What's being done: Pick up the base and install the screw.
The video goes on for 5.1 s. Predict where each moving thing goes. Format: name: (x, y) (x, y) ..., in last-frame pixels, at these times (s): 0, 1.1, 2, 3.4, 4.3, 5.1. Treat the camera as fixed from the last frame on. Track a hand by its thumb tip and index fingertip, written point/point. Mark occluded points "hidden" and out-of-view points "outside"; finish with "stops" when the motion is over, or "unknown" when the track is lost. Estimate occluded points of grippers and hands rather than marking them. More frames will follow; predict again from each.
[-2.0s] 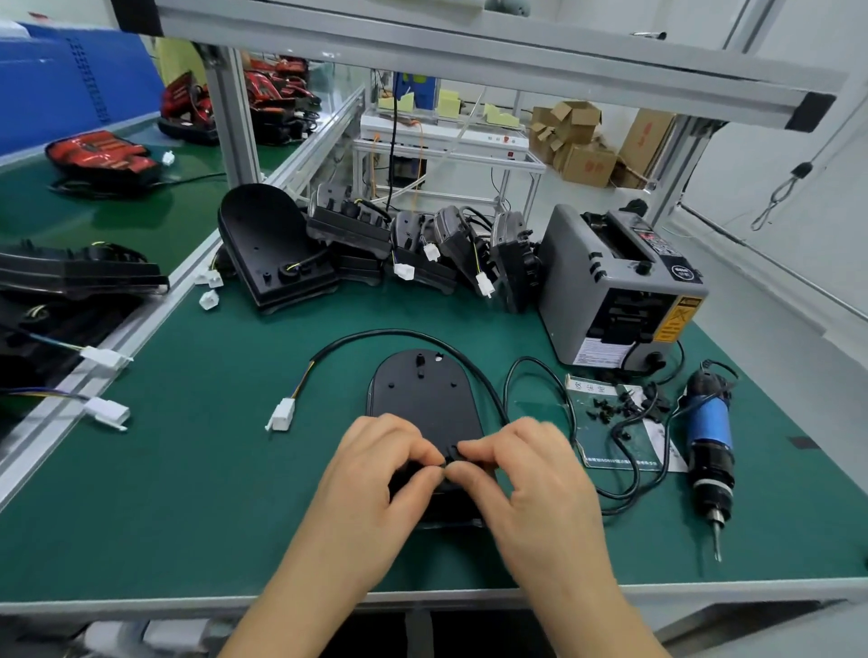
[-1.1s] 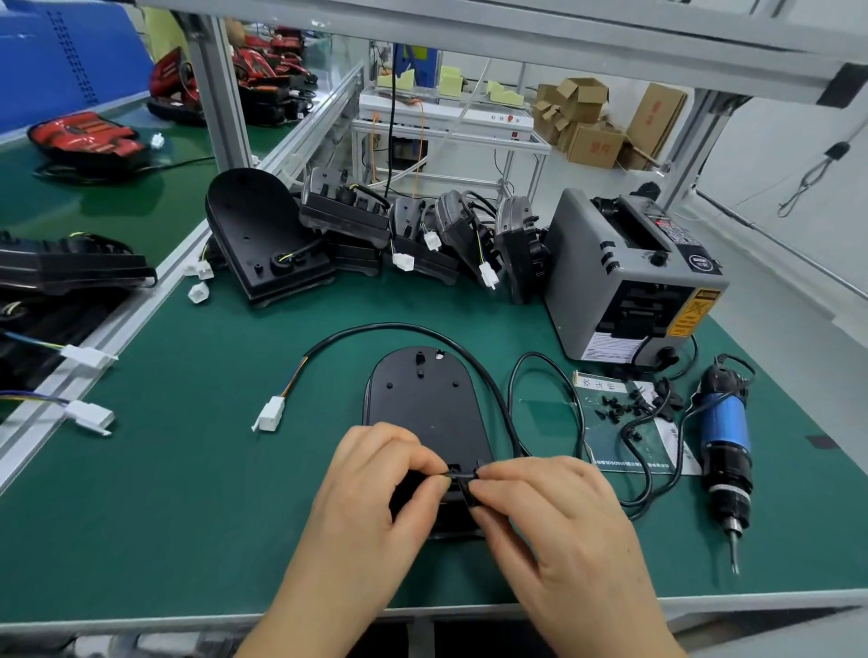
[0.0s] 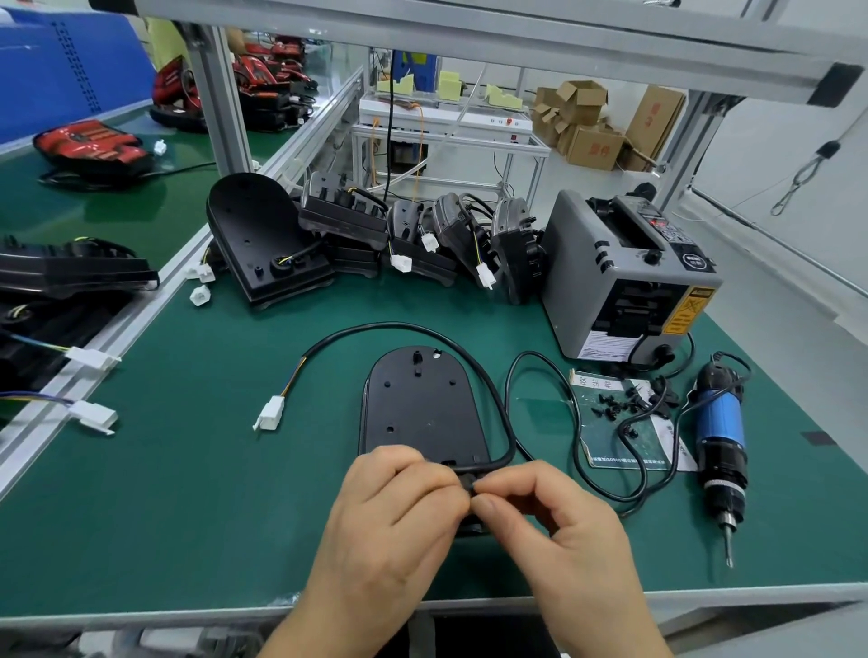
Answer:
small black screw: hidden hidden hidden (458, 457) (456, 464) (443, 468)
left hand: (460, 483)/(462, 493) (447, 469)/(446, 470) (461, 475)/(460, 480) (464, 472)/(458, 476) (462, 480)/(459, 476) (424, 481)/(441, 481)
right hand: (473, 509)/(471, 482) (465, 462)/(475, 442) (512, 424)/(509, 432) (458, 458)/(470, 469) (450, 455)/(467, 453) (443, 468)/(448, 465)

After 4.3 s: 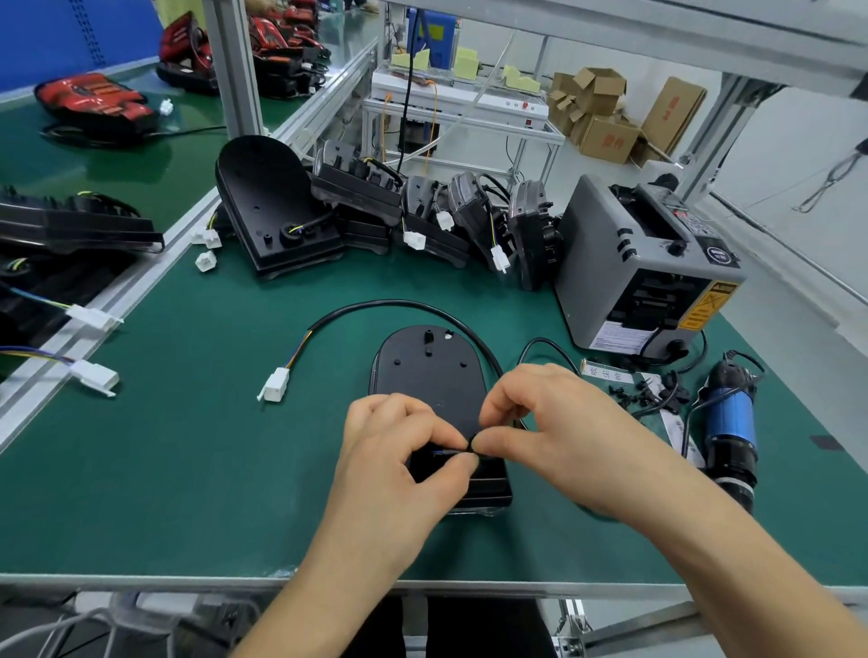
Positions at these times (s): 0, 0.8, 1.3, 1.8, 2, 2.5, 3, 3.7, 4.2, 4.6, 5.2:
blue and black electric screwdriver: (731, 434) (731, 434) (731, 434) (731, 434) (731, 434) (731, 434) (731, 434) (731, 434) (735, 447) (770, 420) (691, 386)
small black screw: (471, 445) (455, 449) (455, 453) (450, 445) (451, 445) (457, 446) stops
left hand: (474, 462)/(471, 458) (435, 461)/(452, 462) (459, 478)/(446, 468) (481, 466)/(446, 451) (476, 460)/(457, 449) (439, 460)/(439, 471) (453, 452)/(441, 465) stops
right hand: (463, 436)/(481, 435) (454, 449)/(459, 446) (442, 448)/(455, 438) (441, 445)/(462, 427) (445, 443)/(464, 429) (446, 440)/(469, 437) (442, 437)/(468, 439) (714, 384)/(718, 393) (703, 416)/(746, 392) (722, 364)/(722, 382) (683, 343)/(669, 326)

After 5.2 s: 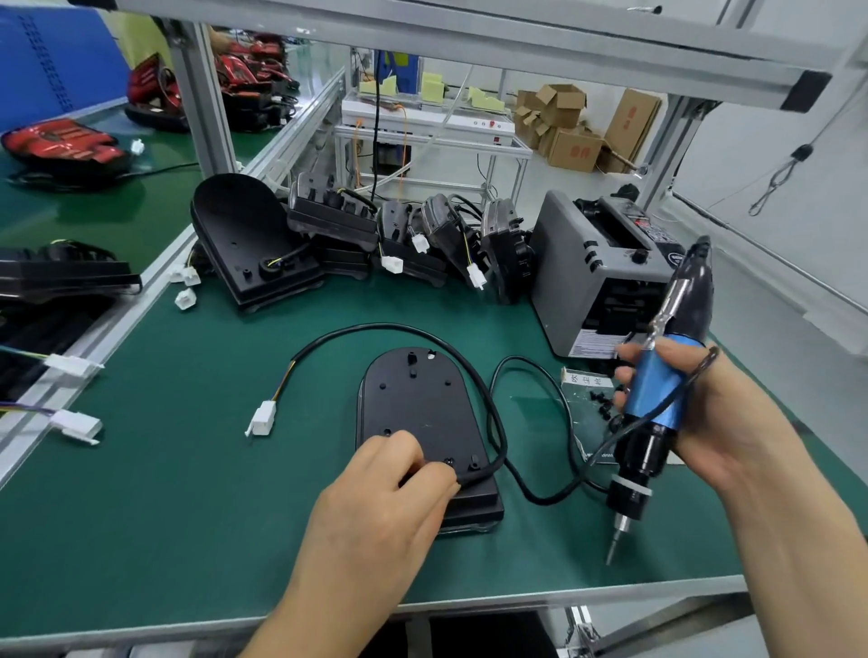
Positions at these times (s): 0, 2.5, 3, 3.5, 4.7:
blue and black electric screwdriver: (658, 389) hidden hidden (532, 267) (699, 406)
left hand: (443, 478)/(433, 491) (441, 483)/(441, 482) (435, 488)/(436, 492) (441, 485)/(438, 487) (458, 482)/(452, 479)

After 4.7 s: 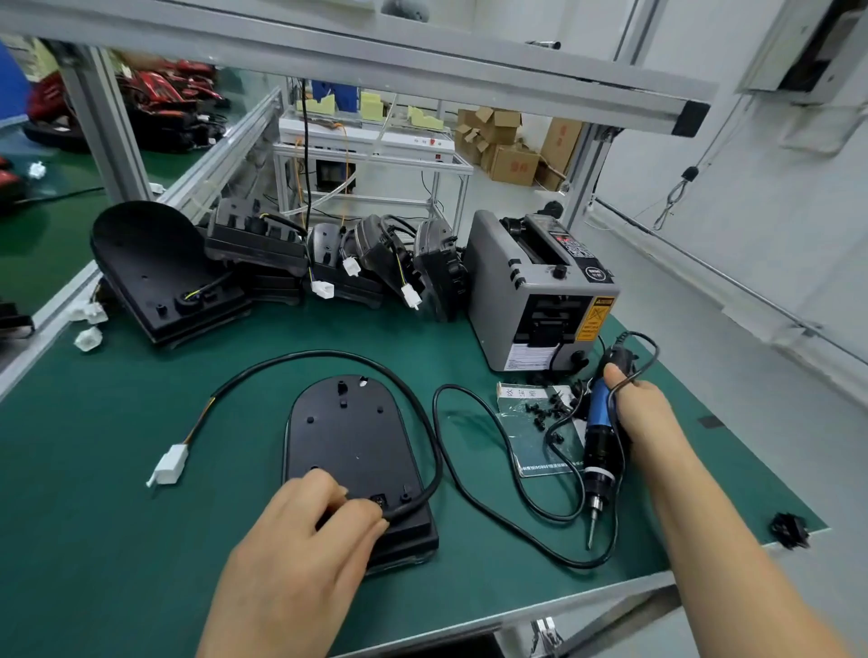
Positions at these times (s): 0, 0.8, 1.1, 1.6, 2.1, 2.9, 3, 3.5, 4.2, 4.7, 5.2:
blue and black electric screwdriver: (606, 419) (616, 434) (604, 417) (593, 420) stops
small piece of clear tape: hidden hidden hidden hidden hidden hidden (563, 318) (398, 393) (315, 464) stops
left hand: (382, 519)/(378, 516) (384, 516)/(379, 515) (382, 516)/(378, 518) (382, 516)/(377, 517) (383, 518)/(378, 522) (382, 517)/(374, 524) (382, 519)/(374, 525) (296, 448)/(313, 452) (286, 461)/(288, 409) (296, 456)/(291, 410) (306, 453)/(293, 411)
right hand: (605, 366)/(602, 390) (624, 393)/(635, 417) (611, 387)/(620, 405) (646, 417)/(633, 432) (555, 328)/(554, 333) (562, 318)/(571, 324) (564, 316)/(574, 325) (399, 385)/(405, 393) (309, 455)/(317, 463) (309, 454)/(325, 462) (309, 454)/(325, 461)

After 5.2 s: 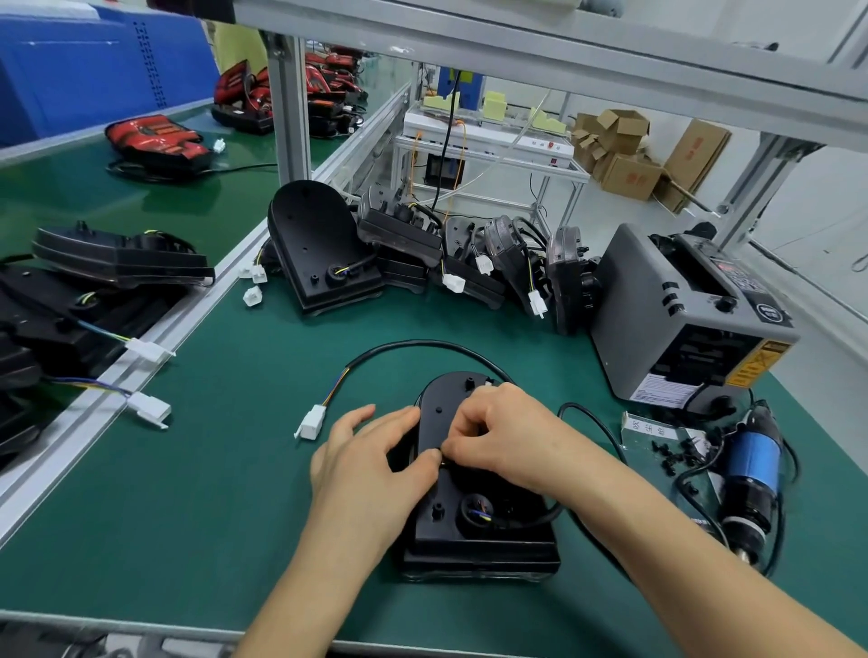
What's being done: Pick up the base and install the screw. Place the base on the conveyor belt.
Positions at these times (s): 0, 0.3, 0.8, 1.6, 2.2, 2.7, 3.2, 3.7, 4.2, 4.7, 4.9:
black plastic base with cable: (475, 476) (475, 476) (475, 476) (475, 476) (475, 476) (478, 472) (469, 465) (291, 306) outside outside outside
small piece of clear tape: (442, 460) (442, 460) (443, 456) (443, 456) (443, 456) (443, 456) (361, 395) (263, 322) hidden hidden hidden
left hand: (433, 441)/(425, 398) (433, 441)/(423, 397) (431, 442)/(421, 398) (367, 522)/(440, 463) (340, 394)/(320, 411) (434, 452)/(424, 488) (447, 497)/(464, 464) (275, 371)/(229, 311) outside outside outside
right hand: (437, 443)/(454, 453) (438, 442)/(455, 449) (444, 439)/(453, 442) (513, 469)/(465, 448) (534, 476)/(549, 451) (517, 479)/(526, 453) (519, 452)/(509, 448) (362, 289)/(372, 269) (167, 322)/(166, 286) (127, 344)/(97, 310) (196, 358)/(174, 320)

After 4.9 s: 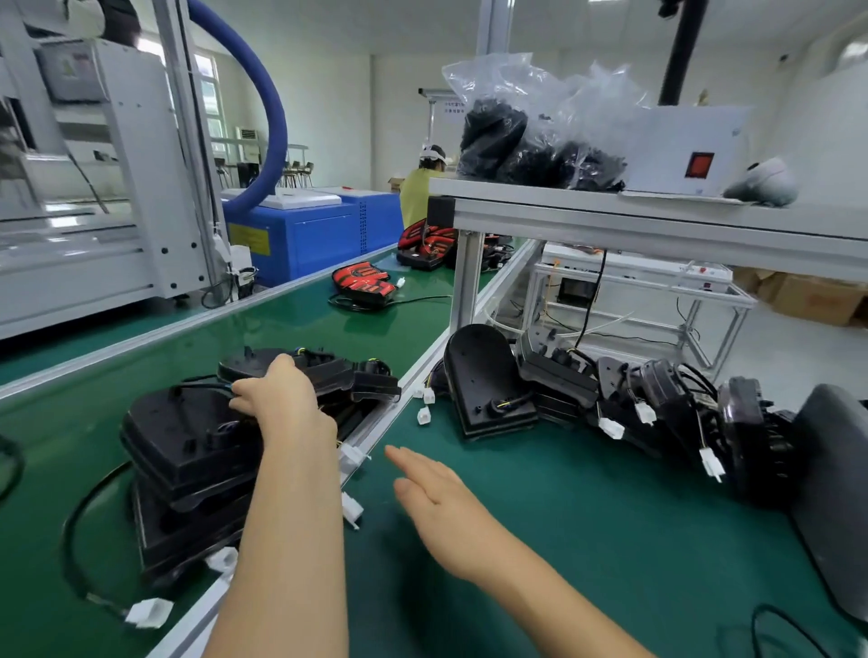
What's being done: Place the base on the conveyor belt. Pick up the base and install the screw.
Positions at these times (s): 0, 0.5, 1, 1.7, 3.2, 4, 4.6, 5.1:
black plastic base with cable: (557, 369) (557, 369) (568, 375) (534, 272) (515, 408) (527, 439) (528, 460) (623, 574)
left hand: (285, 364)/(261, 378) (429, 379)/(440, 365) (551, 388)/(569, 322) (527, 310)/(535, 251) (547, 460)/(549, 430) (480, 338)/(449, 289) (461, 265)/(461, 269) (545, 460)/(560, 449)
right hand: (400, 476)/(386, 440) (549, 567)/(527, 522) (624, 605)/(609, 548) (623, 617)/(610, 552) (531, 384)/(526, 412) (566, 431)/(537, 375) (587, 469)/(569, 410) (682, 588)/(691, 561)

